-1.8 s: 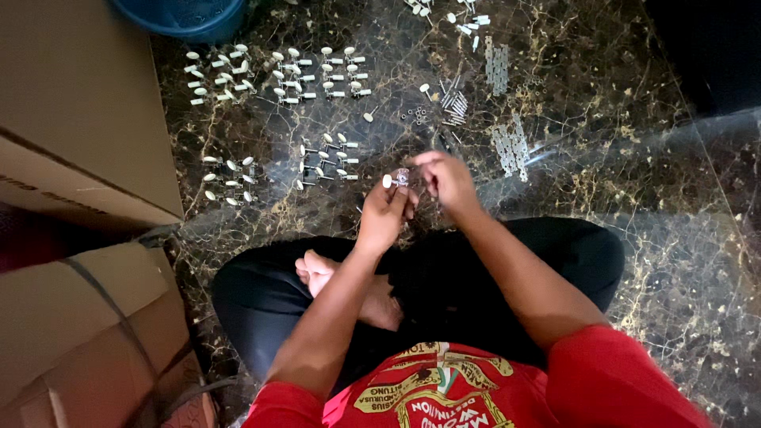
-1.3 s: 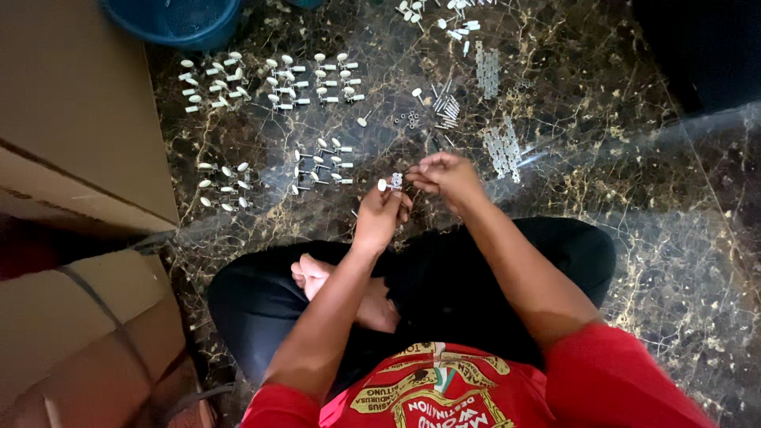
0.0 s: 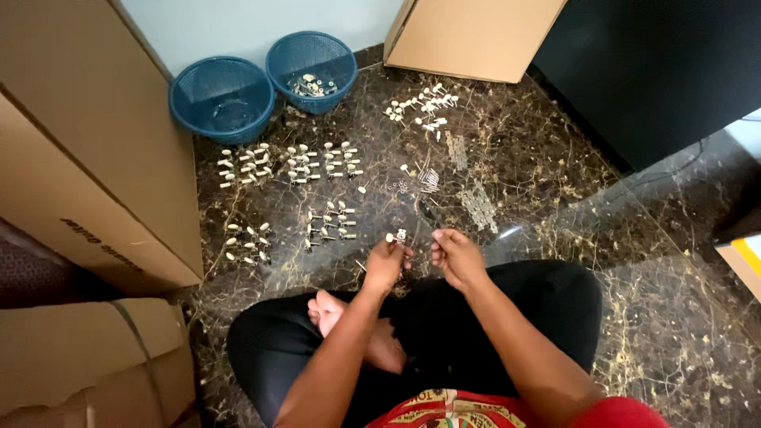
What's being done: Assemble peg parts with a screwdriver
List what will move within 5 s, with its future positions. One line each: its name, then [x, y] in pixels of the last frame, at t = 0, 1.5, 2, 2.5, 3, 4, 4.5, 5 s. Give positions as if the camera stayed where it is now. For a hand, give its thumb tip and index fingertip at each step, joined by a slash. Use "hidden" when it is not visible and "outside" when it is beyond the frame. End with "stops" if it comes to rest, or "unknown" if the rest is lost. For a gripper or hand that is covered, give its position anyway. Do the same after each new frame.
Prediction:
metal tuner plate with peg: [401, 237] [405, 248] [407, 249] [409, 250] [404, 242] stops
black-handled screwdriver: [361, 266] [361, 266] [361, 266] [361, 266] [361, 266] [435, 240] [429, 242] [422, 242]
left hand: [398, 248]/[402, 245] [408, 253]/[411, 255] [407, 255]/[410, 258] [408, 258]/[409, 257] [403, 251]/[410, 256] [397, 247]/[407, 253] [397, 248]/[406, 251] [399, 251]/[403, 249]
right hand: [436, 234]/[436, 234] [411, 250]/[411, 243] [411, 252]/[411, 247] [416, 254]/[415, 247] [425, 247]/[422, 245] [442, 251]/[443, 244] [432, 250]/[437, 245] [429, 250]/[433, 245]

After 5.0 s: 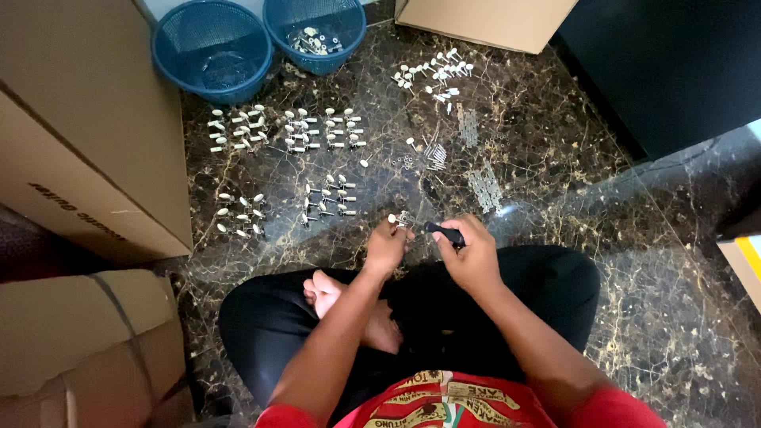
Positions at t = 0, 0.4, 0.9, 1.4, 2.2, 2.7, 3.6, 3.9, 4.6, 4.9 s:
metal tuner plate with peg: [402, 220] [402, 221] [403, 220] [406, 223] [403, 226] [400, 224] [402, 225] [412, 241] stops
left hand: [402, 230]/[406, 227] [402, 230]/[407, 228] [404, 230]/[412, 232] [402, 230]/[411, 237] [400, 229]/[408, 237] [396, 229]/[403, 234] [404, 234]/[409, 235] [417, 256]/[420, 255] [414, 257]/[419, 260] [410, 259]/[416, 253]
right hand: [438, 233]/[443, 228] [437, 234]/[443, 229] [438, 232]/[446, 228] [434, 230]/[437, 224] [417, 233]/[433, 223] [423, 230]/[429, 223] [414, 224]/[423, 216] [448, 237]/[426, 228] [432, 250]/[430, 239] [431, 248]/[428, 236]

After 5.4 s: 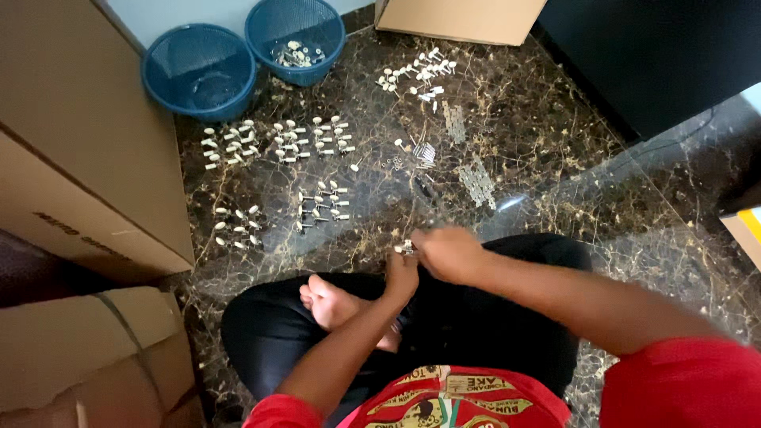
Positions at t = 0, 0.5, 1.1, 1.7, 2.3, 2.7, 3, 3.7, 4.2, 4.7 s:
metal tuner plate with peg: [407, 247] [402, 244] [376, 227] [380, 227] [390, 225] [379, 222] [382, 225] [383, 217] [391, 218] [391, 207]
black-handled screwdriver: hidden [424, 242] [403, 221] [390, 216] stops
left hand: [405, 257]/[399, 249] [404, 250]/[403, 248] [375, 232]/[358, 219] [387, 231]/[381, 223] [395, 232]/[403, 228] [383, 227]/[392, 223] [384, 229]/[399, 230] [386, 224]/[395, 221] [393, 224]/[403, 218] [391, 216]/[407, 219]
right hand: [419, 252]/[431, 254] [423, 247]/[428, 246] [413, 228]/[417, 222] [406, 203]/[413, 207] [423, 133]/[419, 137] [386, 139]/[385, 141] [408, 121]/[405, 124] [399, 111]/[402, 100] [403, 107]/[404, 105] [415, 148]/[409, 146]

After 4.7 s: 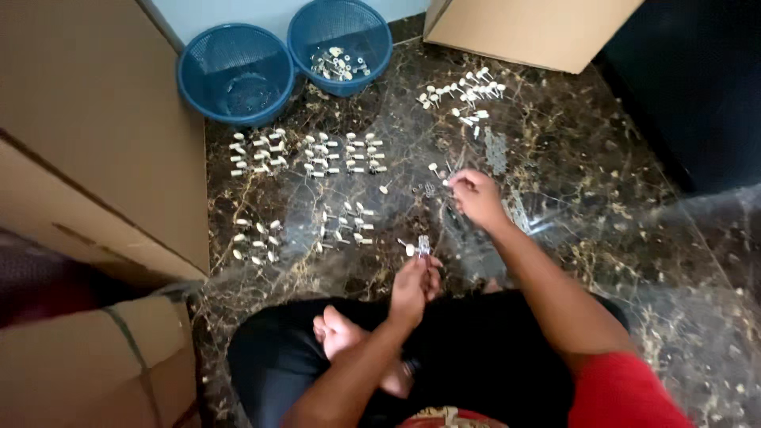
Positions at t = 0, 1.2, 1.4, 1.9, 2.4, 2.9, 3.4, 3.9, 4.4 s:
metal tuner plate with peg: [423, 247] [441, 249] [445, 251] [432, 252] [459, 246] [445, 256] [451, 258] [450, 258] [456, 263]
white-knobbed tuning peg: [449, 182] [442, 279] [434, 271] [429, 268] [425, 266] [440, 276] [448, 278] stops
left hand: [422, 258]/[439, 263] [427, 274]/[434, 266] [428, 266]/[436, 268] [422, 268]/[431, 269] [427, 266]/[428, 264] [439, 281]/[438, 277] [441, 282]/[447, 272] [445, 283]/[450, 275] [445, 290]/[452, 281]
right hand: [457, 185]/[450, 182] [435, 283]/[439, 271] [435, 288]/[431, 281] [433, 281]/[438, 270] [459, 267]/[456, 263] [447, 282]/[446, 284] [450, 284]/[445, 280] [448, 287]/[442, 281] [448, 276]/[449, 270]

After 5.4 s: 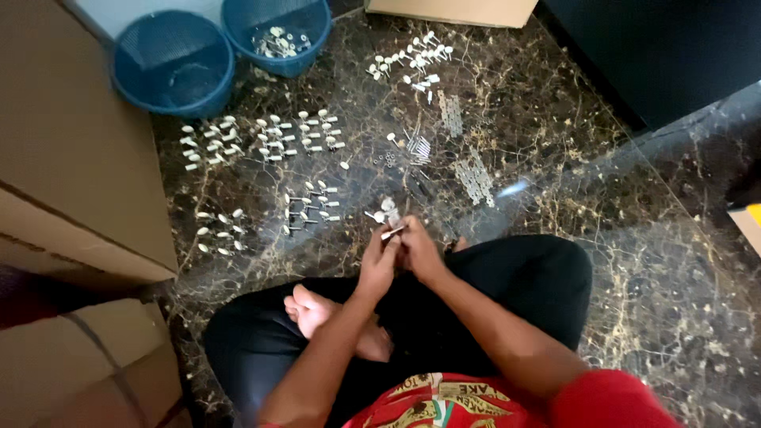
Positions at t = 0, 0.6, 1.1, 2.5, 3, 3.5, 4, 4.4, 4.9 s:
metal tuner plate with peg: [392, 216] [375, 214] [374, 219] [375, 212] [404, 219] [404, 229] [404, 222] [364, 213] [363, 213]
white-knobbed tuning peg: [391, 233] [373, 232] [375, 232] [370, 225] [395, 229] [401, 236] [392, 227] [358, 223] [357, 223]
left hand: [396, 236]/[394, 226] [383, 225]/[381, 214] [370, 233]/[364, 216] [383, 225]/[384, 221] [409, 236]/[406, 231] [398, 234]/[408, 230] [399, 233]/[402, 223] [369, 221]/[364, 216] [344, 225]/[359, 217]
right hand: [400, 238]/[394, 231] [398, 223]/[397, 225] [396, 227]/[392, 230] [400, 213]/[390, 209] [409, 201]/[404, 195] [409, 207]/[405, 201] [416, 203]/[414, 200] [396, 168]/[395, 165] [373, 162]/[379, 166]

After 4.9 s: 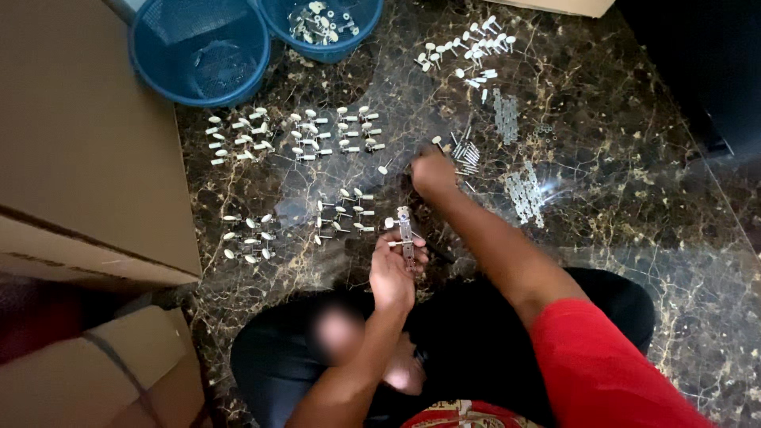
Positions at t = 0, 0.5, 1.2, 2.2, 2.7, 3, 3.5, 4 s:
metal tuner plate with peg: [405, 233] [389, 237] [399, 238] [405, 238] [394, 238] [398, 238] [451, 274] [437, 257]
white-knobbed tuning peg: [398, 244] [386, 249] [396, 249] [402, 250] [391, 249] [395, 249] [446, 288] [434, 269]
left hand: [384, 244]/[401, 237] [371, 242]/[388, 239] [385, 241]/[396, 240] [390, 242]/[403, 241] [378, 242]/[393, 239] [383, 241]/[396, 240] [429, 271]/[453, 283] [426, 258]/[437, 260]
right hand: [415, 166]/[421, 170] [423, 160]/[425, 165] [456, 160]/[454, 159] [415, 189]/[415, 186] [423, 204]/[424, 202] [448, 169]/[447, 175] [477, 84]/[482, 86] [462, 90]/[460, 97]

